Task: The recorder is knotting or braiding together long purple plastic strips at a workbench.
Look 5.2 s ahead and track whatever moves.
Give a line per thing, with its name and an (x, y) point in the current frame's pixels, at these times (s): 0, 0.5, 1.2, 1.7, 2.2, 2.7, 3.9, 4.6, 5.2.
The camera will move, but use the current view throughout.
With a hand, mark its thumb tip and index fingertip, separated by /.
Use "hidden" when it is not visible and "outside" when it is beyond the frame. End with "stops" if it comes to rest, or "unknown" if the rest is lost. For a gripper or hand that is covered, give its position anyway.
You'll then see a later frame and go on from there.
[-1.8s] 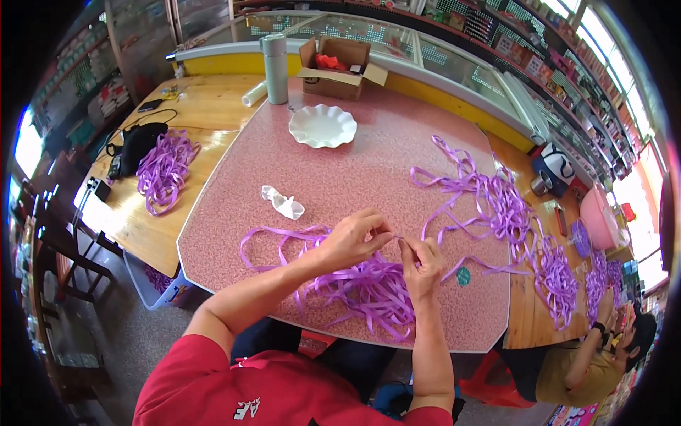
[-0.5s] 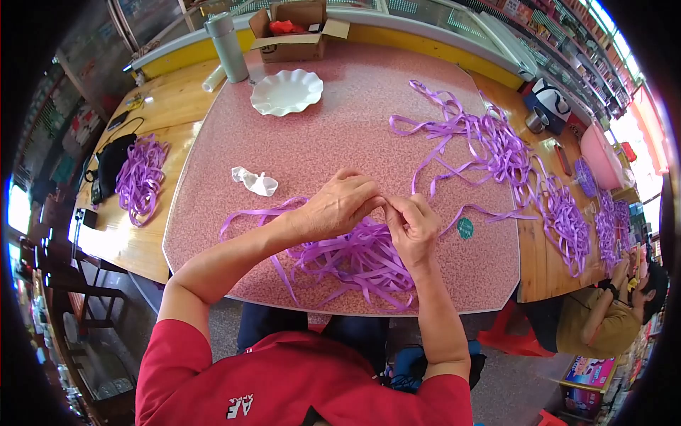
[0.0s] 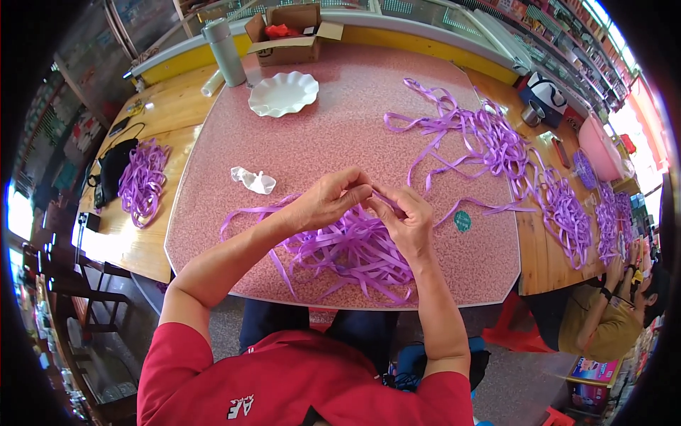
long purple ribbon strip: (381, 197) (379, 193) (374, 195) (379, 189) (384, 193) (378, 192) (389, 189) (383, 191) (390, 185)
left hand: (369, 190)/(368, 195) (374, 186)/(366, 186) (365, 201)/(366, 201) (370, 198)/(366, 196) (374, 197)/(371, 198) (374, 189)/(377, 190) (369, 201)/(385, 191) (369, 192)/(370, 184) (380, 194)/(379, 186)
right hand: (377, 199)/(377, 191) (378, 199)/(380, 192) (385, 193)/(388, 189) (386, 193)/(382, 197) (391, 192)/(388, 191) (384, 198)/(385, 192) (397, 190)/(392, 191) (392, 189)/(388, 193) (393, 191)/(395, 189)

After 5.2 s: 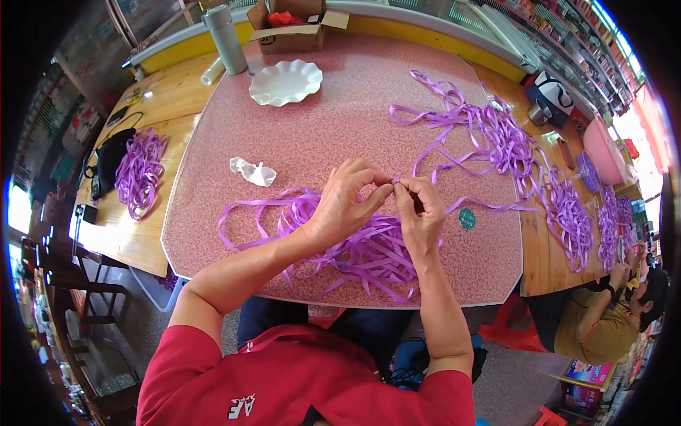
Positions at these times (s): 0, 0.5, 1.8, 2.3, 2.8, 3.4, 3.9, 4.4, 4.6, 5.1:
long purple ribbon strip: (396, 180) (392, 183) (364, 204) (371, 211) (339, 239) (381, 231) (418, 216) (371, 233) (351, 214) (332, 211)
left hand: (386, 189)/(384, 180) (383, 188)/(381, 185) (360, 204)/(358, 203) (356, 216)/(362, 197) (330, 239)/(325, 238) (367, 249)/(383, 226) (286, 193)/(286, 189) (352, 219)/(352, 218) (335, 212)/(334, 216) (327, 199)/(329, 213)
right hand: (399, 187)/(400, 184) (395, 190)/(396, 188) (370, 209)/(368, 198) (382, 212)/(383, 208) (347, 238)/(357, 236) (434, 233)/(417, 231) (548, 225)/(542, 220) (362, 228)/(364, 195) (368, 226)/(362, 216) (343, 222)/(341, 211)

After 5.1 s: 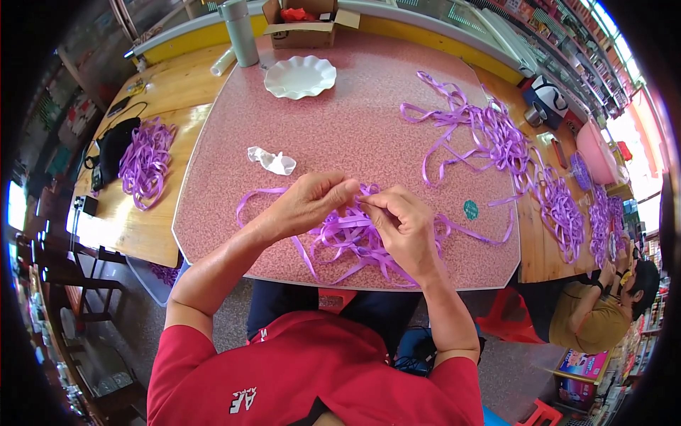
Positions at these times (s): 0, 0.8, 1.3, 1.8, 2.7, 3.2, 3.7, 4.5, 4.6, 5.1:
long purple ribbon strip: (359, 198) (372, 200) (365, 188) (372, 190) (369, 191) (366, 195) (369, 200) (373, 191) stops
left hand: (356, 186)/(353, 200) (365, 201)/(364, 203) (350, 182)/(354, 181) (358, 208)/(363, 200) (357, 207)/(363, 201) (362, 207)/(356, 198) (364, 196)/(365, 203) (369, 195)/(365, 194) (368, 196)/(365, 194) (358, 202)/(372, 190)
right hand: (369, 208)/(368, 198) (382, 204)/(380, 194) (375, 193)/(374, 188) (372, 192)/(369, 204) (373, 195)/(367, 201) (373, 196)/(368, 198) (377, 218)/(370, 211) (381, 194)/(384, 191) stops

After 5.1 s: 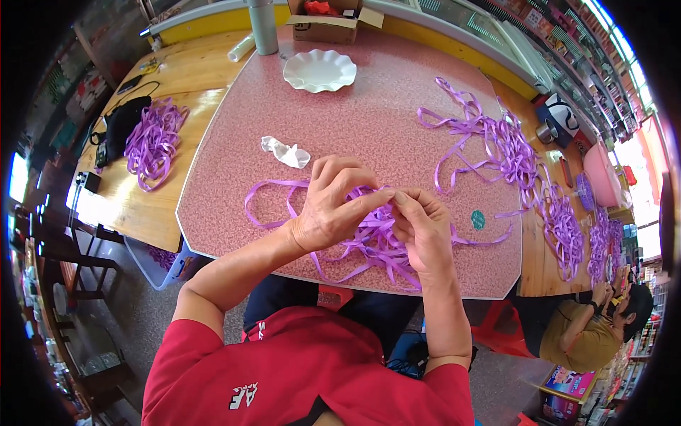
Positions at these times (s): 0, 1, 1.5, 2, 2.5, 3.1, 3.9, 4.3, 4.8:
long purple ribbon strip: (390, 193) (383, 197) (385, 202) (383, 202) (389, 202) (345, 232) (429, 233) (440, 260) (411, 212)
left hand: (372, 201)/(389, 191) (374, 204)/(370, 193) (378, 210)/(375, 199) (373, 207)/(376, 199) (375, 213)/(381, 200) (336, 231)/(321, 235) (357, 218)/(340, 215) (416, 268)/(445, 254) (310, 160)/(312, 170)
right hand: (400, 194)/(395, 195) (390, 205)/(387, 198) (392, 207)/(393, 203) (390, 207)/(391, 204) (390, 209)/(389, 205) (360, 236)/(368, 239) (477, 248)/(481, 237) (431, 270)/(425, 268) (485, 261)/(483, 260)

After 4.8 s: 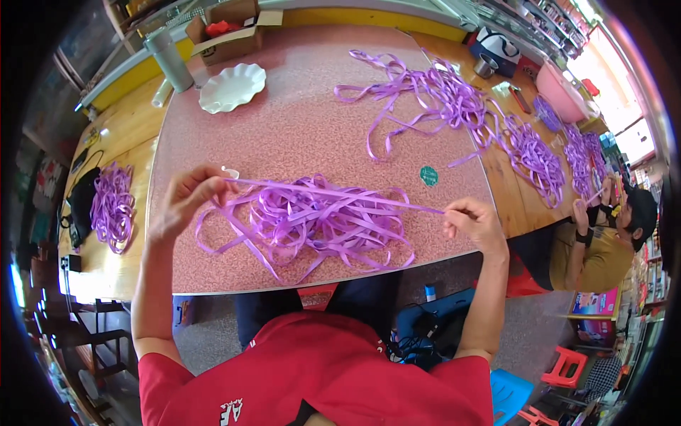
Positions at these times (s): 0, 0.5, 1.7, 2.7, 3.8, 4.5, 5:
long purple ribbon strip: (338, 194) (334, 160) (369, 184) (317, 177) (339, 181) (342, 188) (344, 186)
left hand: (222, 181)/(231, 188) (168, 148)/(176, 160) (360, 175)/(382, 177) (253, 123)/(269, 112) (330, 189)/(335, 180) stops
right hand: (445, 216)/(442, 216) (492, 193)/(488, 189) (406, 218)/(408, 200) (530, 221)/(532, 208) (350, 190)/(348, 174) (356, 196)/(355, 179) (354, 191)/(355, 180)

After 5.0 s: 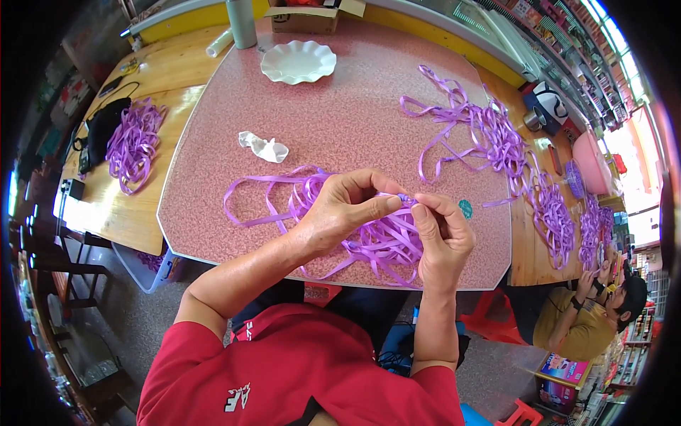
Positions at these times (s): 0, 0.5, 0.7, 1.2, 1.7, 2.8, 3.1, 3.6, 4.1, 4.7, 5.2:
long purple ribbon strip: (408, 200) (411, 199) (408, 200) (422, 199) (411, 207) (409, 211) (408, 212) (406, 212) stops
left hand: (394, 203)/(398, 196) (396, 205)/(397, 199) (397, 206)/(400, 199) (383, 189)/(390, 185) (397, 214)/(406, 204) (398, 215)/(402, 205) (396, 219)/(401, 207) (396, 222)/(400, 210) (397, 220)/(402, 213) stops
right hand: (415, 208)/(420, 198) (419, 204)/(423, 195) (415, 204)/(420, 194) (429, 207)/(430, 188) (422, 209)/(425, 192) (419, 221)/(423, 212) (419, 221)/(422, 212) (416, 219)/(420, 211) (415, 220)/(417, 210) (418, 220)/(417, 214) (411, 225)/(413, 216)

